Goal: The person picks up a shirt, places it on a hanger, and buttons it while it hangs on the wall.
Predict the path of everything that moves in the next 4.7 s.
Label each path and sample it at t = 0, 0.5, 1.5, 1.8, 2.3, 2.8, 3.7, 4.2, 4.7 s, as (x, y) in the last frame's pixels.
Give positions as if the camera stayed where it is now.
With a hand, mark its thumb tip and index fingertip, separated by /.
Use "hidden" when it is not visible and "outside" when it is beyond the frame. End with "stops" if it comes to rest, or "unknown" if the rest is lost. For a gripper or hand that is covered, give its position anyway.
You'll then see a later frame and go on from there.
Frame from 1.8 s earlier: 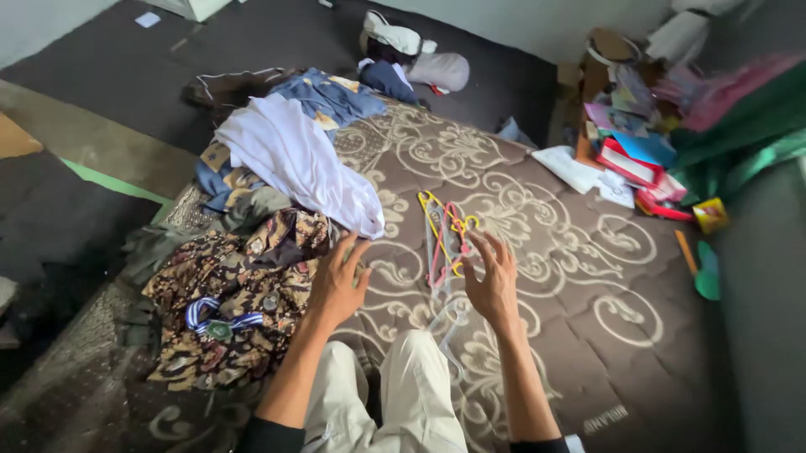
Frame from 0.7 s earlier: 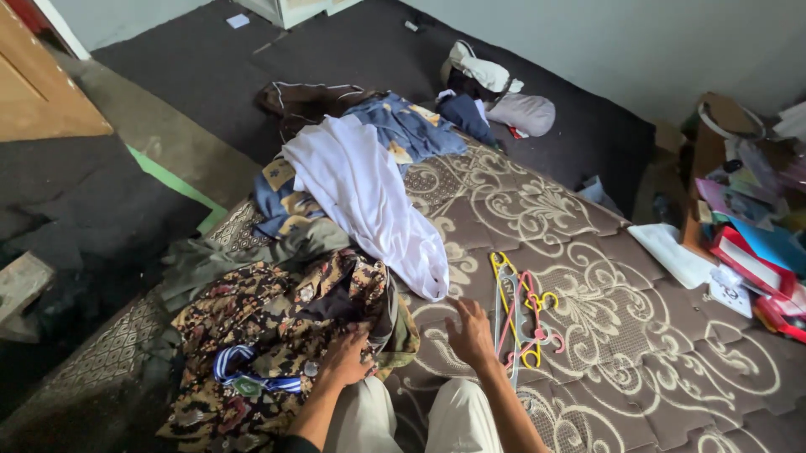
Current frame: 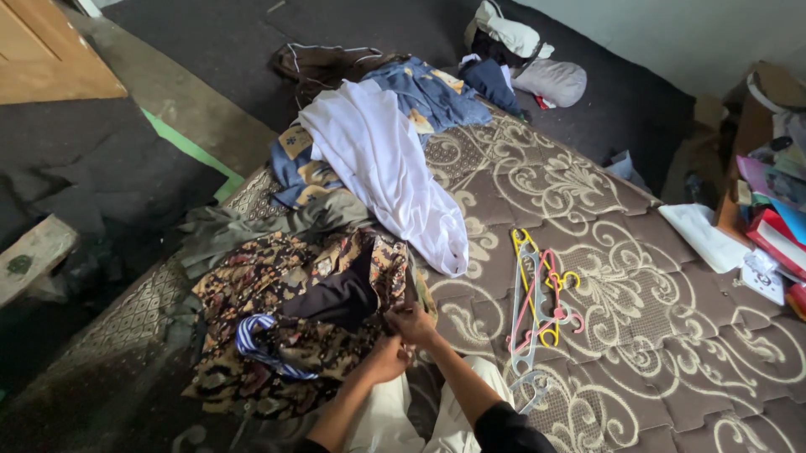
brown and black floral batik shirt: (302, 315) (304, 309) (333, 336) (341, 338) (511, 367) outside (611, 363) (478, 364) (487, 325)
left hand: (406, 351)/(408, 343) (383, 304)/(380, 303) (464, 263)/(458, 274) (483, 271)/(475, 274) (513, 224)/(483, 233) (588, 340)/(585, 289) (484, 173)/(542, 157) (473, 272)/(460, 242) (477, 284)/(463, 243)
right hand: (388, 314)/(397, 309) (414, 284)/(410, 272) (412, 320)/(452, 302) (447, 289)/(455, 270) (669, 264)/(637, 251) (679, 374)/(703, 321) outside (519, 358)/(514, 335) (517, 343)/(521, 337)

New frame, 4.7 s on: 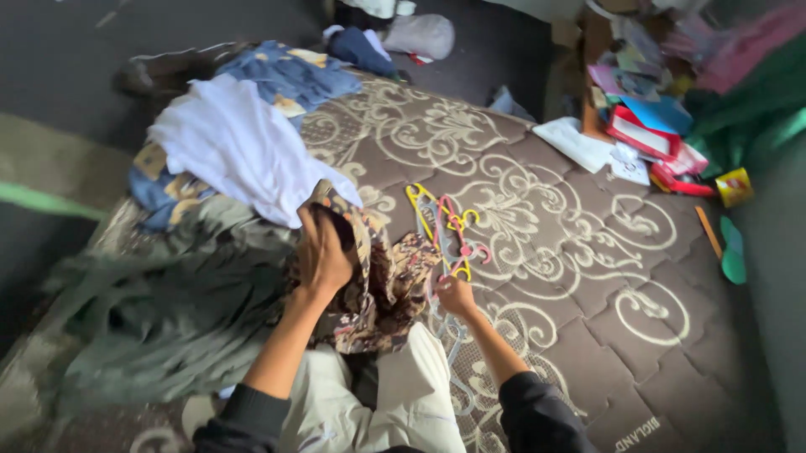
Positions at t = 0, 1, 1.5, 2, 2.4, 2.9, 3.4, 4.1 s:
brown and black floral batik shirt: (371, 279) (374, 264) (373, 265) (354, 285) (341, 313) (333, 336) (325, 342) (335, 309)
yellow plastic hanger: (445, 226) (448, 215) (529, 206) (489, 271) (411, 303) (377, 293) (343, 285) (324, 278)
left hand: (351, 244)/(322, 208) (382, 233)/(360, 216) (362, 225)/(364, 193) (318, 227)/(343, 199) (319, 266)/(345, 229) (319, 290)/(325, 251) (314, 255)/(318, 258) (293, 255)/(292, 255)
right hand: (437, 289)/(440, 283) (462, 265)/(461, 272) (549, 241)/(548, 243) (569, 310)/(565, 321) (484, 325)/(492, 332) (460, 313)/(466, 322) (358, 330)/(387, 317) (450, 242)/(438, 223)

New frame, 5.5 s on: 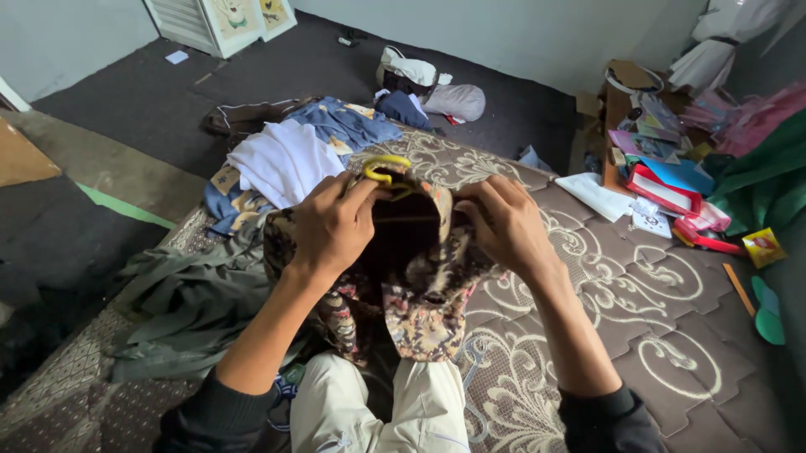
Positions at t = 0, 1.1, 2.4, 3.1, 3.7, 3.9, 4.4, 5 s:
brown and black floral batik shirt: (397, 271) (423, 238) (441, 268) (447, 290) (456, 321) (469, 322) (657, 248) hidden
yellow plastic hanger: (393, 191) (509, 130) (495, 175) (495, 195) (524, 219) (534, 225) (783, 65) hidden
left hand: (372, 191)/(377, 181) (339, 169)/(323, 133) (385, 182)/(382, 176) (365, 182)/(366, 180) (502, 223)/(489, 194) (500, 222)/(484, 200) (781, 39)/outside unknown
right hand: (462, 206)/(463, 196) (568, 166)/(567, 157) (563, 181)/(557, 171) (533, 125)/(517, 117) (566, 153)/(552, 143) (584, 158)/(572, 147) outside unknown

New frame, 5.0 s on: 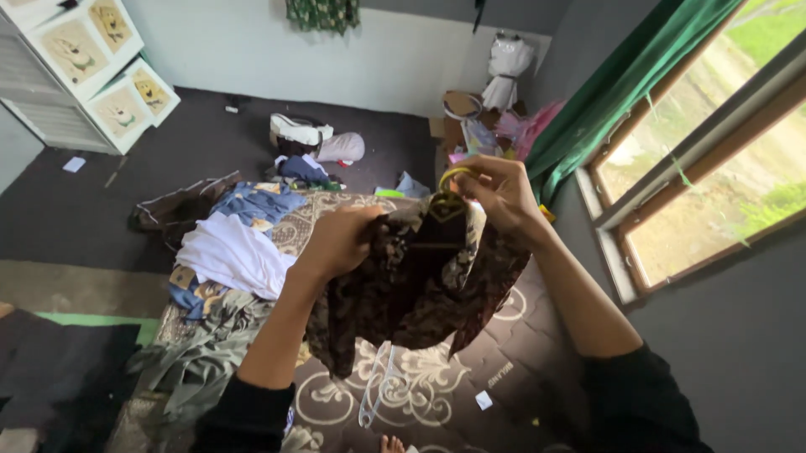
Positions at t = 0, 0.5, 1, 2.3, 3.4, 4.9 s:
brown and black floral batik shirt: (416, 283) (432, 261) (466, 211) (456, 43) outside outside
yellow plastic hanger: (443, 211) (471, 202) (482, 156) (460, 2) outside outside
left hand: (370, 237)/(380, 221) (406, 206)/(412, 195) (419, 174)/(430, 156) (415, 27)/(425, 13) outside outside
right hand: (457, 180)/(449, 175) (519, 225)/(510, 212) (530, 167)/(527, 164) (491, 2)/(487, 2) outside outside

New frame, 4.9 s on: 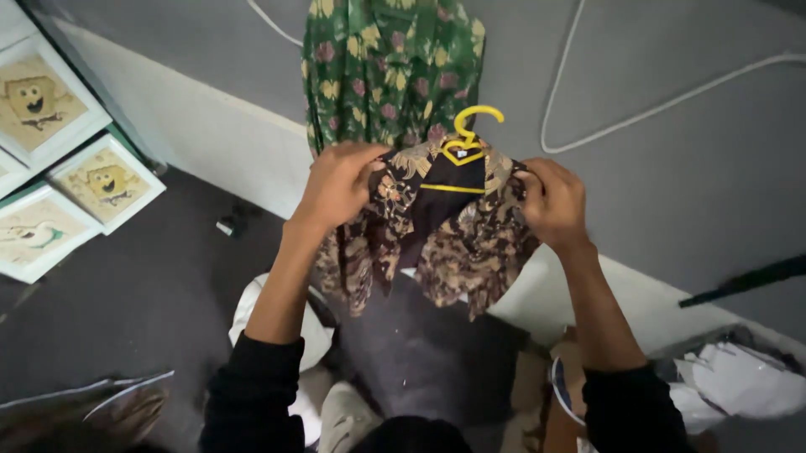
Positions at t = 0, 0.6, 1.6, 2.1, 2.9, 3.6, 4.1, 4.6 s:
brown and black floral batik shirt: (428, 226) (363, 141) (360, 70) (362, 63) (365, 74) (367, 74) (372, 85) (368, 73)
yellow plastic hanger: (461, 157) (389, 46) outside outside stops
left hand: (366, 168)/(386, 146) (318, 52)/(328, 31) outside outside (345, 65)/(343, 51) (364, 71)/(346, 59) (350, 72)/(345, 60) (357, 84)/(358, 69)
right hand: (527, 173)/(525, 167) (448, 72)/(453, 72) outside (433, 8)/(448, 21) (423, 92)/(432, 94) (381, 92)/(375, 106) (386, 107)/(391, 118) (374, 97)/(382, 98)

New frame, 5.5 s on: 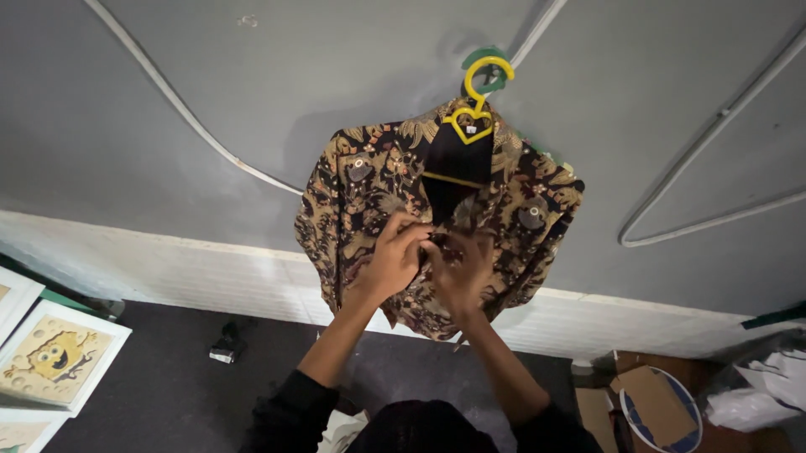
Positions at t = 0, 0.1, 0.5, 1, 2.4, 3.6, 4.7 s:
right hand: (425, 241)/(444, 234) (428, 237)/(445, 234) (444, 238)/(448, 241) (441, 244)/(447, 242) (430, 242)/(432, 243) (441, 243)/(436, 241) (434, 237)/(437, 242)

